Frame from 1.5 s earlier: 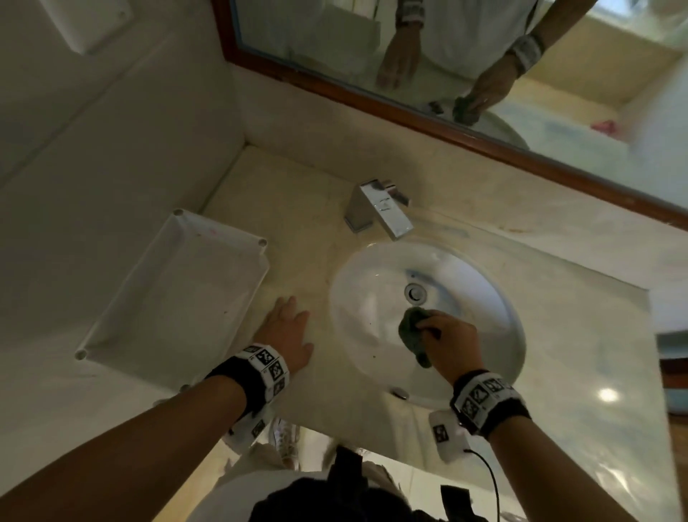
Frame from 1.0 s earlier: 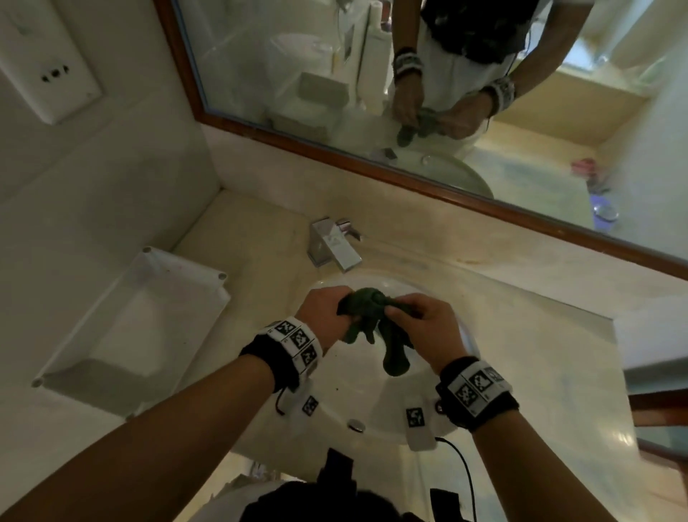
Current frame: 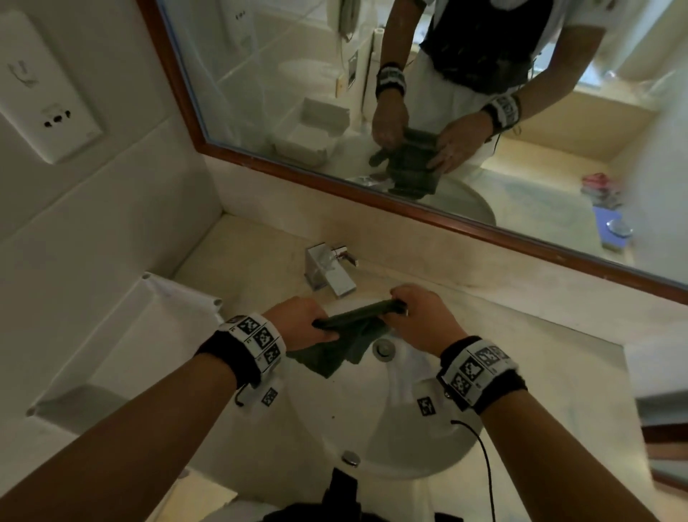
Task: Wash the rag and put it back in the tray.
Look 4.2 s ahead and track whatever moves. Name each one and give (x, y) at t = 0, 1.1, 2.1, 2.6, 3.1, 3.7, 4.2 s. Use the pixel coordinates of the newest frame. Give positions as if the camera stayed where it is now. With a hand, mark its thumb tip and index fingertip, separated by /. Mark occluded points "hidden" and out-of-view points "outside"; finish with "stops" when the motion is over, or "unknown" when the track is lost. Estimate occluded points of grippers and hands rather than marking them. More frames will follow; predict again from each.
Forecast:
left hand: (335, 334)/(320, 340) (341, 333)/(345, 325) (345, 302)/(349, 305) (339, 305)/(340, 300) (349, 306)/(347, 313) (326, 303)/(347, 315) (342, 306)/(336, 318)
right hand: (382, 310)/(389, 313) (352, 253)/(346, 250) (346, 303)/(342, 300) unknown

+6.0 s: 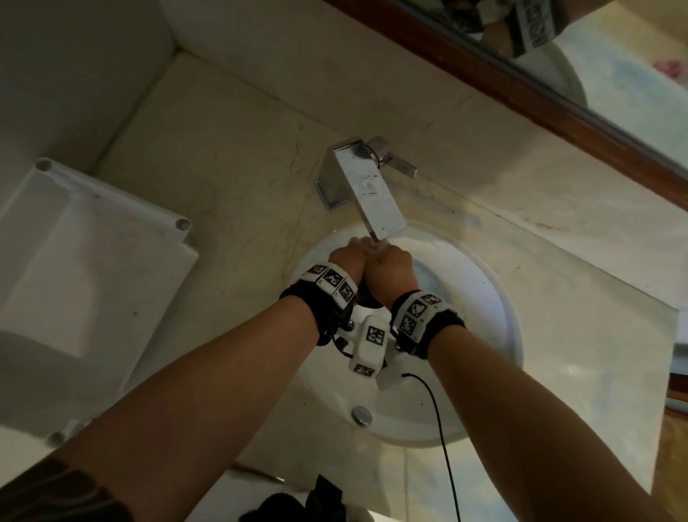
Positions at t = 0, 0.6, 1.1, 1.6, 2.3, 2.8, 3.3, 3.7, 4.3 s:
dark green rag: (365, 297) (380, 275) (365, 259) (370, 262) (376, 265) (365, 265) (371, 270) (376, 274) (363, 273)
left hand: (361, 245)/(347, 245) (385, 256)/(380, 248) (350, 231)/(375, 248) (380, 250)/(362, 255) (364, 247)/(368, 245) (345, 231)/(374, 245) (357, 233)/(378, 250) (375, 240)/(380, 260) (382, 240)/(372, 252)
right hand: (363, 246)/(359, 242) (380, 236)/(373, 242) (382, 255)/(389, 240) (360, 232)/(364, 235) (380, 253)/(384, 240) (384, 263)/(372, 244) (361, 234)/(366, 245) (390, 244)/(382, 250) (381, 243)/(387, 240)

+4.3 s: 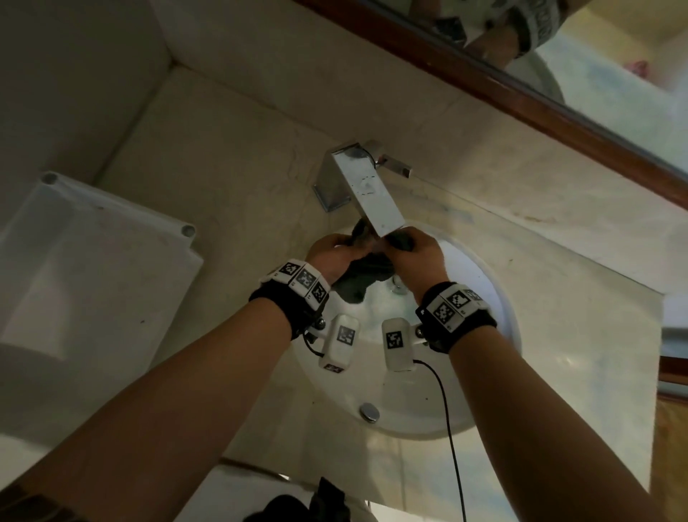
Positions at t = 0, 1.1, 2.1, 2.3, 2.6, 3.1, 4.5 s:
dark green rag: (363, 271) (373, 284) (373, 262) (372, 267) (375, 268) (378, 270) (362, 288)
left hand: (381, 237)/(370, 250) (365, 244)/(367, 256) (356, 223)/(372, 250) (355, 227)/(383, 249) (365, 229)/(379, 239) (378, 242)/(383, 252) (362, 246)/(361, 252)
right hand: (380, 241)/(385, 238) (363, 234)/(368, 246) (377, 244)/(383, 232) (379, 239)/(381, 230) (363, 234)/(373, 210) (386, 232)/(383, 246) (378, 240)/(370, 247)

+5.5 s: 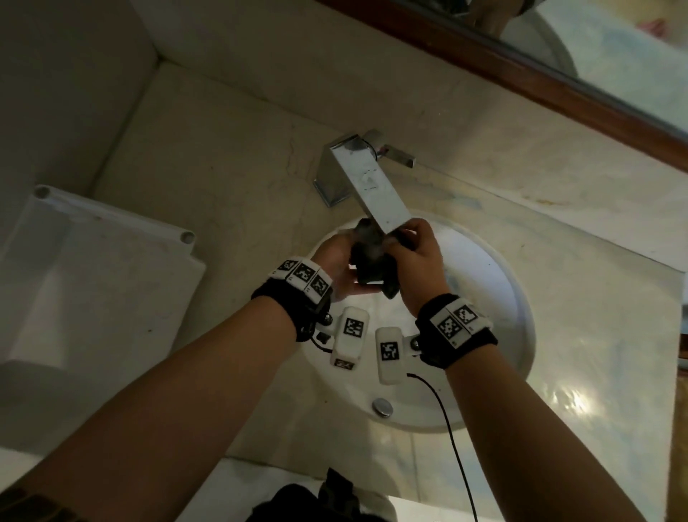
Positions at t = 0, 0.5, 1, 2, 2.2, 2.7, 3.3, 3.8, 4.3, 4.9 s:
dark green rag: (374, 257) (379, 260) (385, 262) (372, 279) (384, 273) (372, 255) (364, 279) (378, 256) (379, 274) (486, 287)
chrome faucet lever: (398, 156) (398, 156) (398, 156) (398, 156) (398, 156) (398, 156) (398, 156) (398, 156) (396, 163) (406, 176)
left hand: (371, 232)/(382, 240) (384, 245)/(368, 244) (384, 248)/(382, 248) (382, 255)/(370, 254) (383, 243)/(382, 249) (362, 233)/(373, 238) (373, 247)/(361, 248) (392, 227)/(397, 237) (390, 254)/(401, 266) (487, 266)/(468, 232)
right hand: (388, 243)/(394, 227) (364, 233)/(366, 226) (395, 226)/(384, 236) (371, 230)/(372, 238) (389, 227)/(380, 241) (380, 245)/(388, 238) (379, 233)/(371, 241) (428, 205)/(413, 213) (416, 168)/(403, 168) (487, 294)/(504, 287)

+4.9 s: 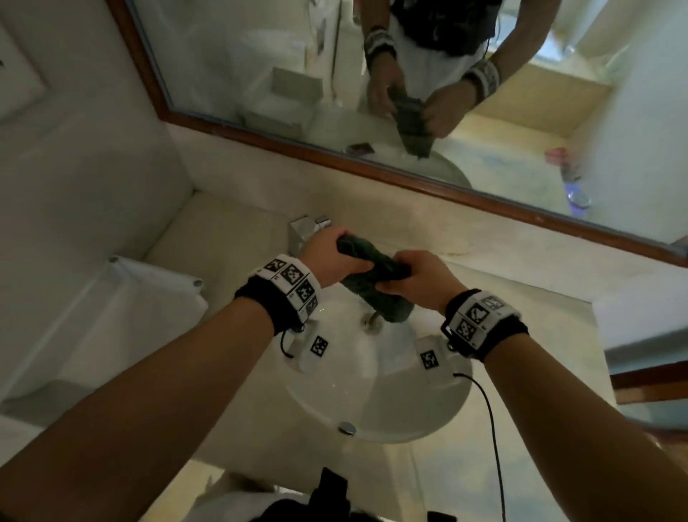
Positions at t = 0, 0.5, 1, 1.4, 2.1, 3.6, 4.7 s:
dark green rag: (376, 280) (440, 225) (488, 149) (446, 134) (421, 189) (443, 172) (413, 246)
left hand: (369, 263)/(358, 247) (415, 193)/(397, 170) (436, 92)/(435, 76) outside/(436, 8) outside/(396, 21) (438, 152)/(429, 135) (394, 269)/(395, 261)
right hand: (378, 285)/(390, 281) (470, 192)/(466, 192) (533, 97)/(537, 80) (564, 34)/(534, 70) (529, 173)/(516, 167) (417, 216)/(415, 190) (446, 272)/(404, 181)

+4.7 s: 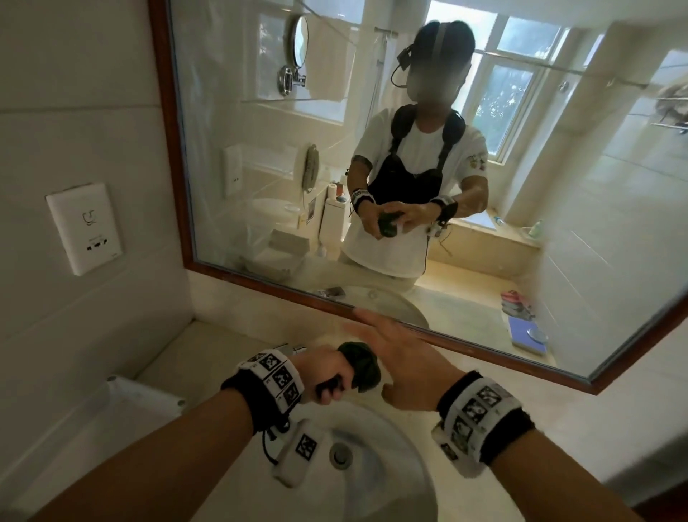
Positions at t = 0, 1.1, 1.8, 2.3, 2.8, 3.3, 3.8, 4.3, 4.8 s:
dark green rag: (359, 367) hidden hidden (354, 404) (304, 403) (237, 405) (178, 370) (43, 387) (92, 470)
left hand: (346, 385)/(346, 378) (373, 427)/(367, 434) (355, 449)/(348, 448) (348, 420)/(350, 401) (282, 361)/(285, 371) (201, 333)/(217, 319) (125, 393)/(105, 385) outside outside
right hand: (381, 387)/(347, 322) (380, 429)/(388, 431) (364, 459)/(367, 463) (348, 423)/(357, 411) (353, 395)/(350, 394) (302, 387)/(293, 387) (241, 329)/(232, 322) (128, 323)/(114, 323) (174, 413)/(175, 410)

